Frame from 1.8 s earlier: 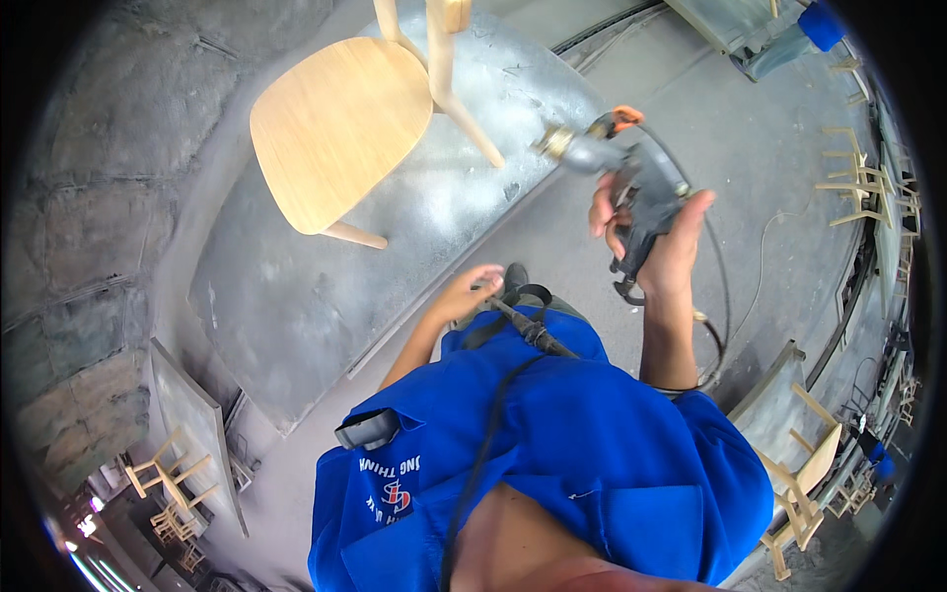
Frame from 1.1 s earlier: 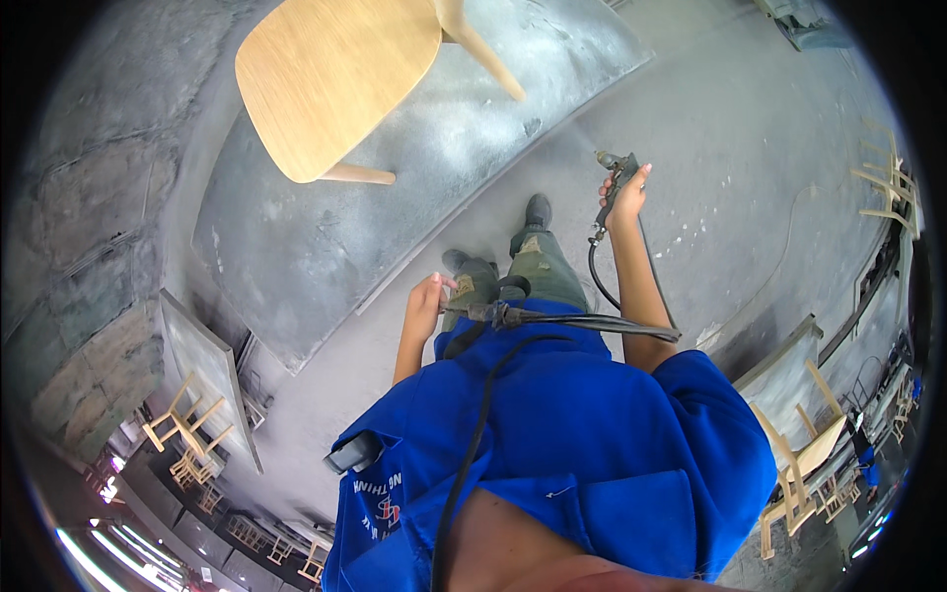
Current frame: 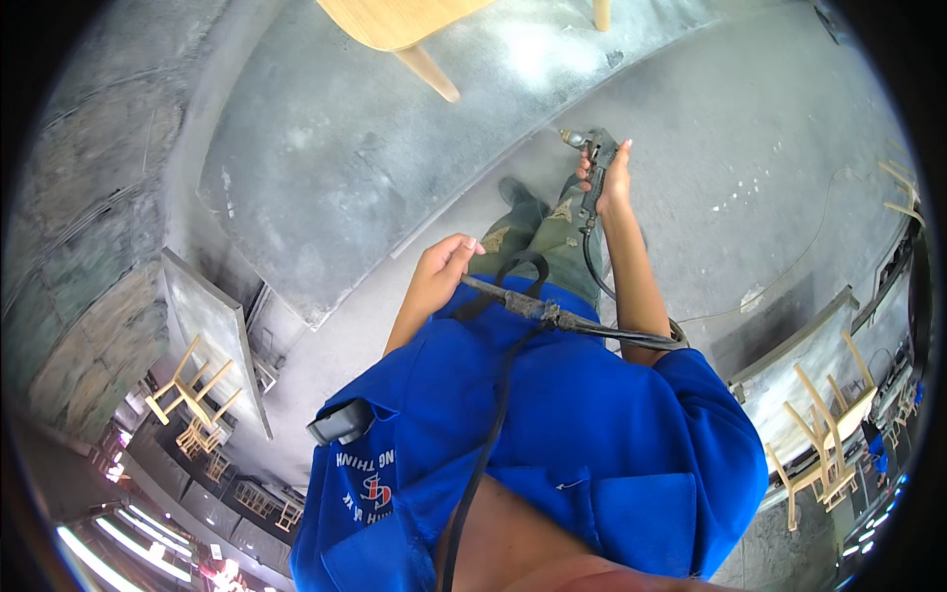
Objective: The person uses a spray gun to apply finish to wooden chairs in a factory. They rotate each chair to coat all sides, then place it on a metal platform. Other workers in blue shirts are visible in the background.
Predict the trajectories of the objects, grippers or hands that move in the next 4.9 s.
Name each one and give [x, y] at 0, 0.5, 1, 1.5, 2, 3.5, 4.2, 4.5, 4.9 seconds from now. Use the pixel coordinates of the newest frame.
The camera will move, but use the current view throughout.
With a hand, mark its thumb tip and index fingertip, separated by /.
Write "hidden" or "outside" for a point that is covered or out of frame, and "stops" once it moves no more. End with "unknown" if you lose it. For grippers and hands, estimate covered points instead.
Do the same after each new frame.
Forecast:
light wooden chair: [402, 18] outside [389, 23] [361, 61] outside outside outside outside outside
metal spray gun: [596, 160] [648, 227] [659, 165] outside outside hidden outside [744, 111] [645, 3]
black spray hose bundle: [577, 323] [582, 305] [637, 277] [668, 172] [692, 173] [458, 178] [529, 160] [625, 149] [694, 155]
left hand: [472, 239]/[482, 255] [346, 41]/[359, 54] [335, 116]/[349, 113] [412, 144]/[427, 142] [527, 113]/[540, 130] [360, 164]/[412, 173] [428, 90]/[445, 50] [452, 40]/outside outside
right hand: [631, 140]/[587, 153] [689, 210]/[639, 207] [693, 137]/[648, 159] outside unknown

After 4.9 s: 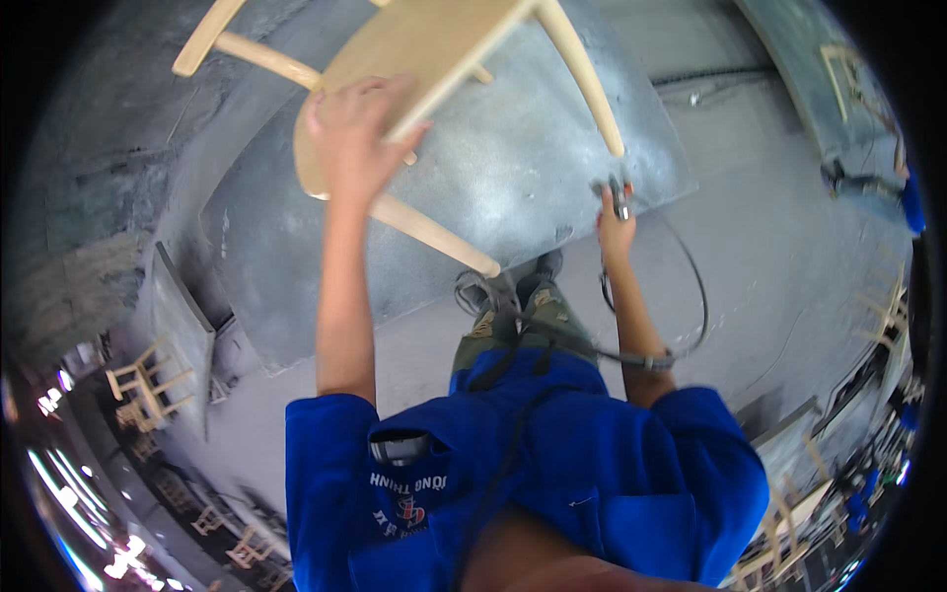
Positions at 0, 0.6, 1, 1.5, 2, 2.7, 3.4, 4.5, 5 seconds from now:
light wooden chair: [407, 81] [345, 50] [337, 65] [324, 79] [350, 71] [366, 75] [425, 124] [407, 157] [407, 157]
metal spray gun: [617, 200] [555, 106] [511, 126] [504, 198] [563, 172] [690, 186] [668, 321] [569, 296] [515, 300]
black spray hose bundle: [607, 352] [547, 298] [544, 325] [522, 340] [578, 399] [596, 409] [598, 371] [573, 420] [527, 400]
left hand: [414, 132]/[408, 81] [315, 47]/[312, 28] [312, 52]/[314, 45] [303, 63]/[301, 57] [326, 72]/[313, 75] [316, 139]/[305, 113] [450, 229]/[412, 192] [516, 397]/[519, 388] [448, 397]/[459, 406]
right hand: [606, 194]/[602, 203] [561, 93]/[541, 108] [510, 116]/[498, 135] [497, 182]/[489, 202] [575, 196]/[550, 165] [748, 190]/[670, 160] [702, 312]/[667, 307] [604, 278]/[557, 289] [502, 291]/[504, 288]

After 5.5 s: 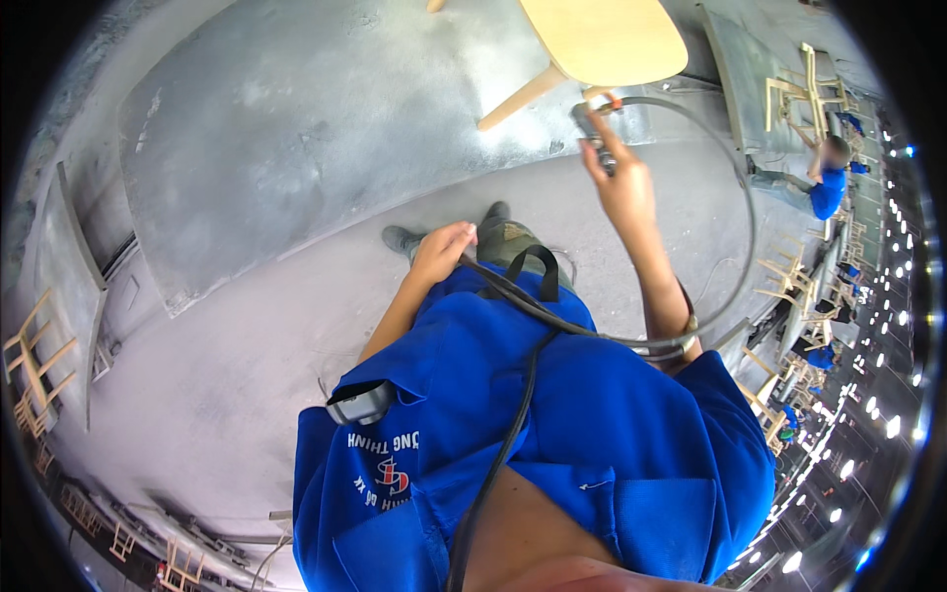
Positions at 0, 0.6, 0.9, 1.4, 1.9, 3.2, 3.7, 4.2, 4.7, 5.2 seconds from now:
metal spray gun: [598, 130] [428, 11] outside hidden outside [751, 53] [722, 72] [697, 118] [739, 156] [617, 149]
black spray hose bundle: [570, 326] [498, 230] [552, 239] [658, 232] [718, 173] [748, 175] [744, 178] [738, 189] [722, 245] [684, 241]
left hand: [471, 229]/[471, 245] [394, 258]/[390, 238] [441, 242]/[425, 187] [560, 221]/[539, 148] [680, 159]/[656, 113] [698, 163]/[684, 126] [699, 160]/[686, 131] [705, 183]/[692, 154] [696, 218]/[690, 181] [700, 215]/[690, 173]
right hand: [577, 144]/[587, 109] [413, 17]/[424, 0] outside unknown

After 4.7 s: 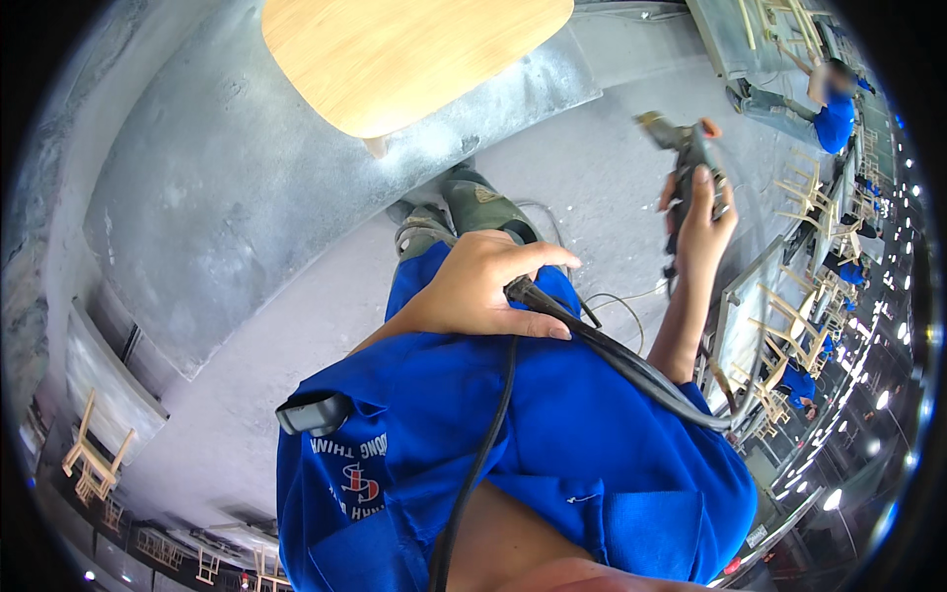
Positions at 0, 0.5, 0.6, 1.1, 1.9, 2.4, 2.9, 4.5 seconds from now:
metal spray gun: [691, 160] [526, 154] [543, 157] [644, 113] outside outside outside hidden
black spray hose bundle: [621, 360] [616, 286] [622, 295] [679, 258] [696, 173] [688, 206] [647, 247] [674, 265]
left hand: [562, 343]/[569, 264] [611, 286]/[599, 213] [621, 273]/[602, 197] [684, 229]/[676, 185] [700, 165]/[684, 137] [592, 179]/[589, 152] [531, 185]/[541, 158] [725, 212]/[717, 216]
right hand: [692, 164]/[684, 151] [537, 134]/[523, 150] [548, 136]/[537, 147] [663, 102]/[643, 103] outside unknown

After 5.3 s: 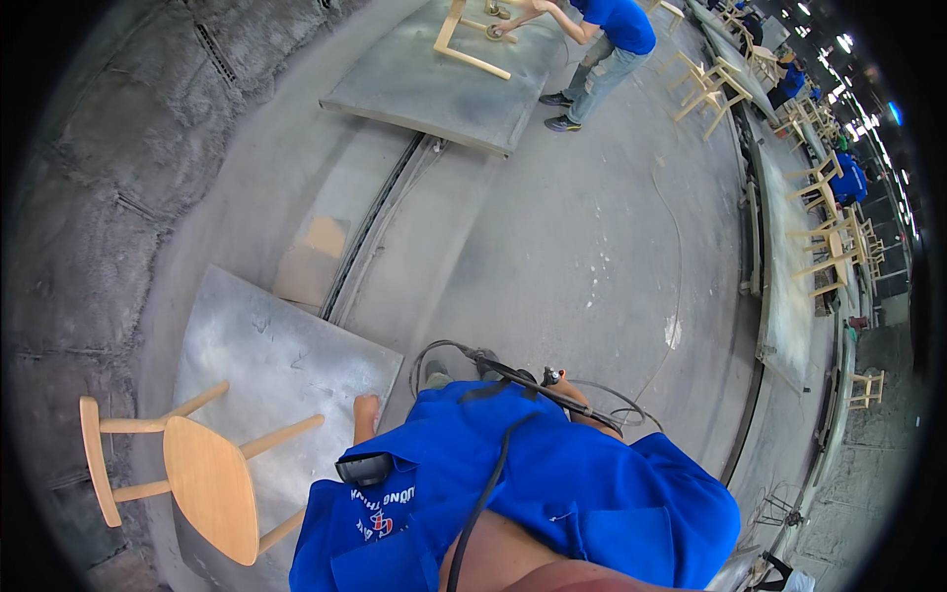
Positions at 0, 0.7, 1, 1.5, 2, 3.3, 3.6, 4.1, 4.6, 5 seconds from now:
metal spray gun: [552, 377] [561, 356] [573, 352] [572, 364] [576, 365] [537, 393] [528, 415] [528, 431] stops
black spray hose bundle: [540, 392] [563, 371] [576, 365] [572, 376] [569, 370] [523, 409] [510, 430] [502, 437] stops
left hand: [374, 397]/[378, 401] [425, 340]/[424, 348] [442, 364]/[438, 370] [443, 349]/[446, 355] [466, 331]/[466, 336] [410, 394]/[408, 399] [398, 408]/[398, 413] [396, 407]/[399, 413] [397, 415]/[399, 419] [397, 416]/[399, 419]
right hand: [547, 392]/[548, 390] [563, 368]/[563, 366] [574, 364]/[573, 361] [576, 370]/[576, 369] [577, 372]/[577, 371] [529, 404]/[531, 401] [518, 429]/[522, 426] [515, 442]/[519, 439] stops

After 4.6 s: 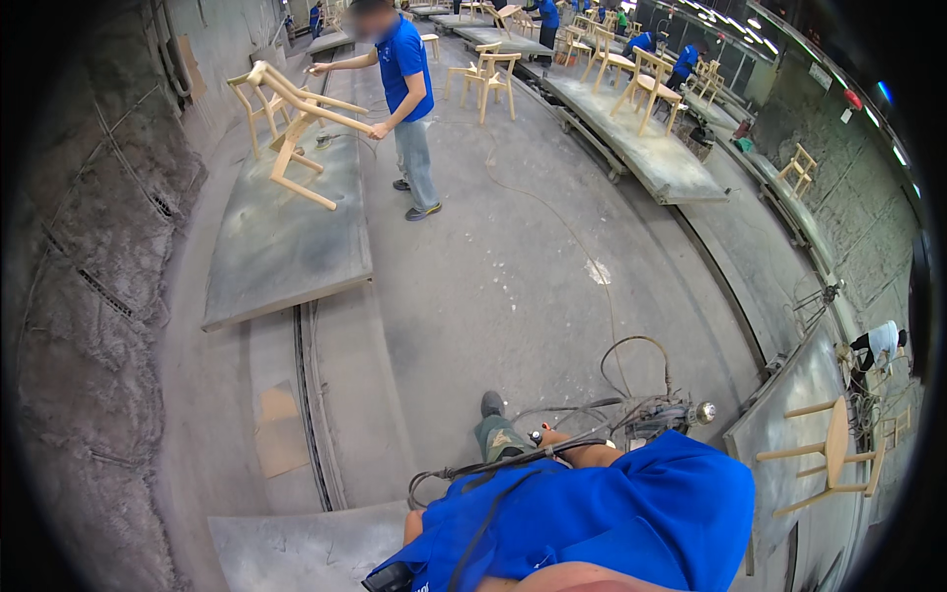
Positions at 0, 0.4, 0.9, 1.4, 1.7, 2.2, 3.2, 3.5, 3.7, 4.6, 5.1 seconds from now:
metal spray gun: [539, 437] [542, 437] [550, 437] [554, 433] [558, 430] [571, 417] hidden hidden hidden hidden hidden
black spray hose bundle: [525, 456] [526, 460] [528, 460] [593, 446] stops
left hand: [428, 502]/[433, 505] [428, 503]/[433, 504] [435, 493]/[439, 496] [420, 421]/[440, 412] [383, 397]/[458, 359] [443, 381]/[478, 373] [486, 316]/[490, 324] [474, 275]/[479, 281] [468, 242]/[472, 249] [420, 194]/[443, 207] [389, 193]/[422, 200]
right hand: [536, 449]/[539, 446] [540, 454]/[543, 450] [550, 453]/[554, 450] [615, 243]/[599, 238] [517, 340]/[504, 335] [490, 378]/[477, 371] [503, 301]/[503, 300] [494, 252]/[491, 251] [483, 227]/[480, 227] [441, 189]/[440, 193] [423, 184]/[421, 186]

